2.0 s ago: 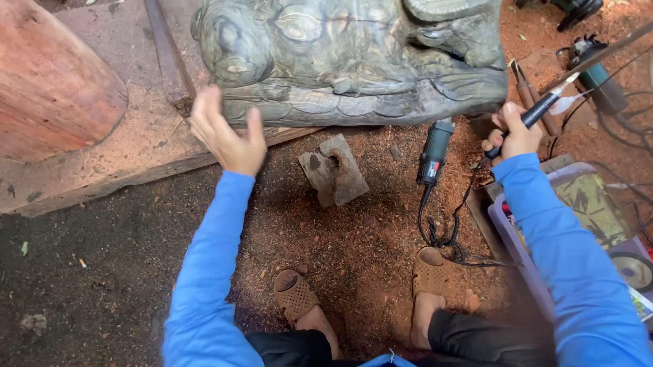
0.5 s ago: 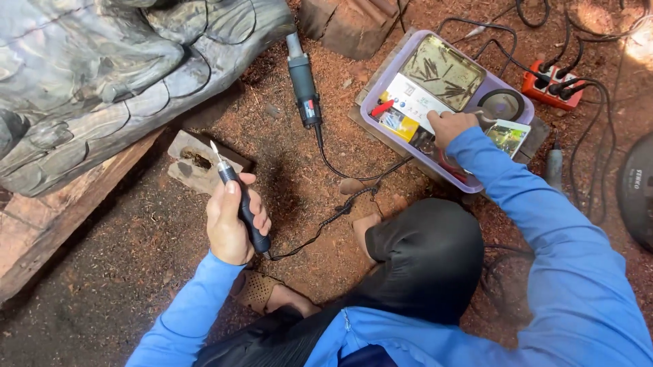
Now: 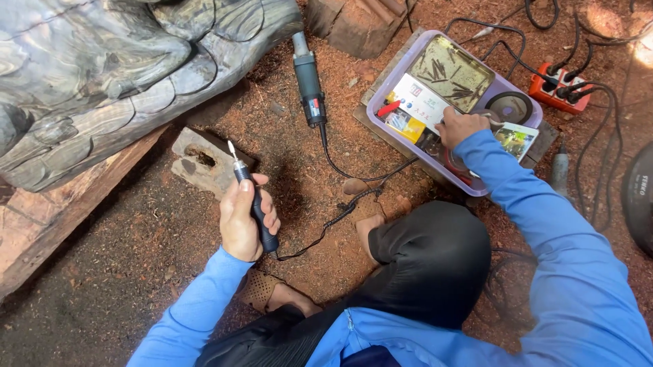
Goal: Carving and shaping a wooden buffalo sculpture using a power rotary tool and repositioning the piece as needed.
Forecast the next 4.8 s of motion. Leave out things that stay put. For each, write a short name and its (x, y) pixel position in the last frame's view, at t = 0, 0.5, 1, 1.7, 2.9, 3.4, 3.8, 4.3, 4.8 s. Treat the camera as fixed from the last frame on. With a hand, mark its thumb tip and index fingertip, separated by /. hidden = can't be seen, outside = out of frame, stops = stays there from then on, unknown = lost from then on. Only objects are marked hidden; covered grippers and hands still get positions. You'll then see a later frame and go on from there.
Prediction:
small black rotary carving pen: (251, 201) (256, 210) (259, 210) (302, 173) (483, 121) (481, 130) (466, 122) stops
notched wooden block: (206, 163) (206, 163) (206, 163) (206, 163) (206, 163) (206, 163) (206, 163) (195, 171) (159, 228)
left hand: (244, 181)/(262, 178) (248, 191)/(264, 186) (252, 195)/(269, 194) (279, 175)/(292, 174) (306, 205)/(307, 209) (282, 214)/(282, 222) (244, 215)/(237, 223) (224, 194)/(196, 181) (151, 241)/(117, 236)
right hand: (440, 125)/(453, 120) (436, 117)/(447, 111) (441, 123)/(435, 113) (333, 181)/(324, 175) (474, 122)/(485, 129) (470, 129)/(488, 140) (449, 89)/(457, 69) (300, 112)/(309, 103) (305, 102)/(306, 83)

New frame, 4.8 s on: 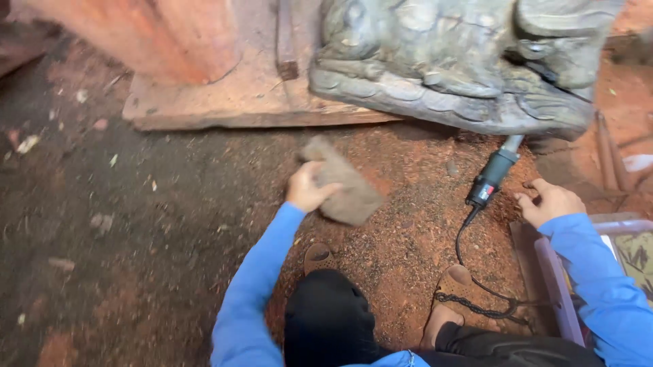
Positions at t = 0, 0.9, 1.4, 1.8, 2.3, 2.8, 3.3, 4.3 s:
carved wooden buffalo sculpture: (459, 56) (445, 54) (463, 51) (494, 14) outside outside (527, 9) (542, 56)
notched wooden block: (342, 183) (240, 201) stops
left hand: (337, 187)/(320, 165) (343, 72)/(301, 50) (338, 59)/(305, 47) (356, 11)/(312, 15) outside outside (328, 19)/(323, 12) (428, 174)/(420, 136)
right hand: (522, 198)/(532, 187) (557, 104)/(563, 92) (558, 115)/(578, 108) (599, 93)/(592, 89) (628, 57)/(607, 65) (631, 58)/(611, 56) (646, 56)/(634, 47) (651, 4)/(629, 17)

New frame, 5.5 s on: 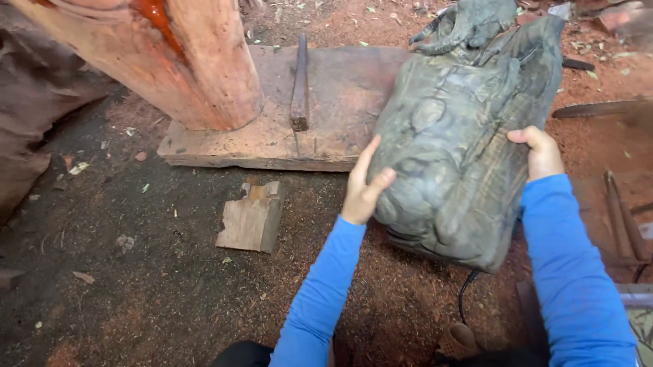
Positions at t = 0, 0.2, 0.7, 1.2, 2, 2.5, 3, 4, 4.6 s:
carved wooden buffalo sculpture: (469, 133) (471, 131) (482, 134) (465, 144) (453, 143) (441, 160) (424, 174) (437, 196) (434, 182)
notched wooden block: (250, 218) (250, 218) (250, 218) (250, 218) (250, 218) (250, 218) (250, 218) (313, 221) (390, 309)
left hand: (391, 177)/(379, 137) (427, 190)/(395, 150) (468, 220)/(406, 174) (438, 229)/(392, 187) (401, 229)/(380, 193) (381, 233)/(363, 192) (353, 244)/(349, 239) (304, 241)/(279, 212) (344, 258)/(360, 244)
right hand: (521, 137)/(510, 127) (532, 124)/(524, 123) (525, 123)/(513, 101) (502, 143)/(505, 89) (474, 201)/(515, 140) (449, 197)/(488, 142) (439, 188)/(492, 133) (459, 174)/(479, 152) (448, 199)/(496, 144)

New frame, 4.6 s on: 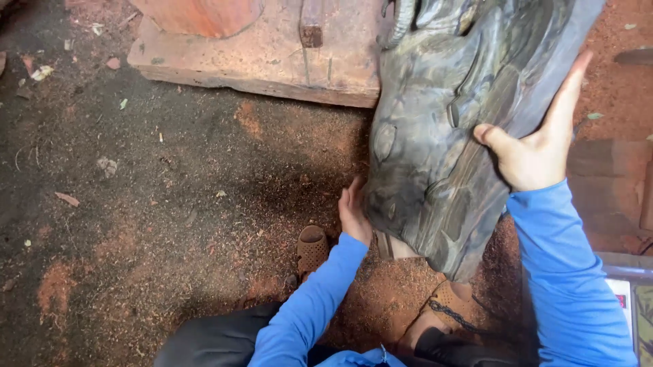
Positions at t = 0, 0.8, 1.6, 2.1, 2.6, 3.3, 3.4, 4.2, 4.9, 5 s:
carved wooden buffalo sculpture: (464, 107) (464, 85) (454, 98) (452, 91) (442, 112) (441, 111) (443, 99) stops
teal electric die grinder: (565, 133) (565, 133) (565, 133) (565, 133) (565, 133) (565, 133) (565, 133) (535, 164) (518, 164) (519, 161)
left hand: (344, 190)/(361, 174) (368, 172)/(364, 155) (387, 109)/(369, 99) (371, 105)/(372, 99) (386, 104)/(367, 102) (354, 116)/(355, 108) (362, 121)/(360, 110) (355, 159)/(344, 133) (252, 277)/(250, 268) (252, 279)/(250, 270)
right hand: (486, 130)/(588, 56) (464, 154)/(559, 86) (477, 166)/(501, 116) (491, 166)/(491, 126) (476, 166)/(487, 124) (483, 179)/(535, 135) (506, 195)/(553, 157) (513, 184)/(535, 177) (500, 167)/(516, 173) (499, 165)/(515, 174)

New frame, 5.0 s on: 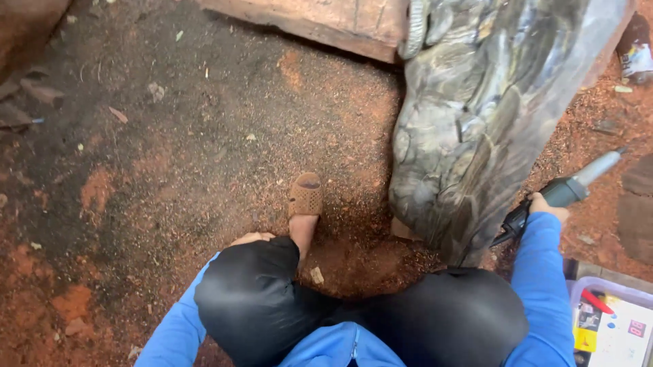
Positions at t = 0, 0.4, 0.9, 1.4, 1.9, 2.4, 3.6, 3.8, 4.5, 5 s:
teal electric die grinder: (559, 194) (565, 196) (571, 201) (616, 278) outside (366, 303) (329, 219) (329, 208) (317, 179) (317, 176)
left hand: (264, 239)/(264, 232) (251, 226)/(253, 221) (278, 183)/(280, 181) (282, 191)/(284, 188) (427, 251)/(463, 241) (450, 201)/(468, 191) (471, 118)/(512, 127) (462, 118)/(500, 123) (461, 104)/(458, 115) (461, 105)/(458, 115)
right hand: (535, 193)/(552, 207) (543, 199)/(556, 216) (555, 227)/(552, 229) (626, 296)/outside outside/(522, 332) outside/(417, 349) (338, 323)/(371, 337) (340, 308)/(364, 308) (336, 282)/(356, 268) (338, 279)/(354, 266)

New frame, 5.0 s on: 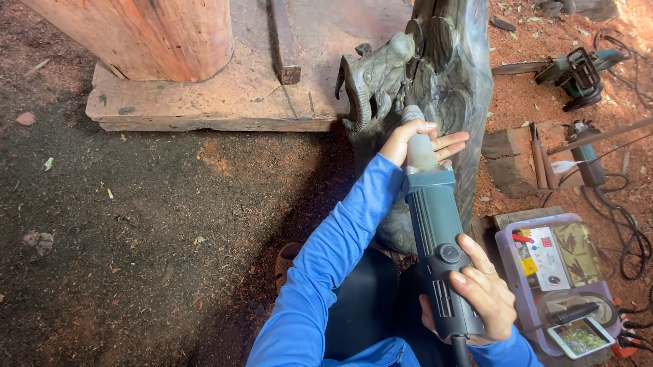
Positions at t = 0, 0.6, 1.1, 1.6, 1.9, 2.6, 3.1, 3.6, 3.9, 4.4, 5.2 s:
left hand: (426, 129)/(427, 136) (428, 129)/(429, 137) (429, 132)/(431, 138) (432, 131)/(431, 140) (431, 131)/(429, 141) (429, 130)/(432, 135) (430, 133)/(433, 140) (428, 136)/(438, 138) (431, 134)/(430, 142) (431, 136)/(431, 144) (429, 137)/(450, 137)

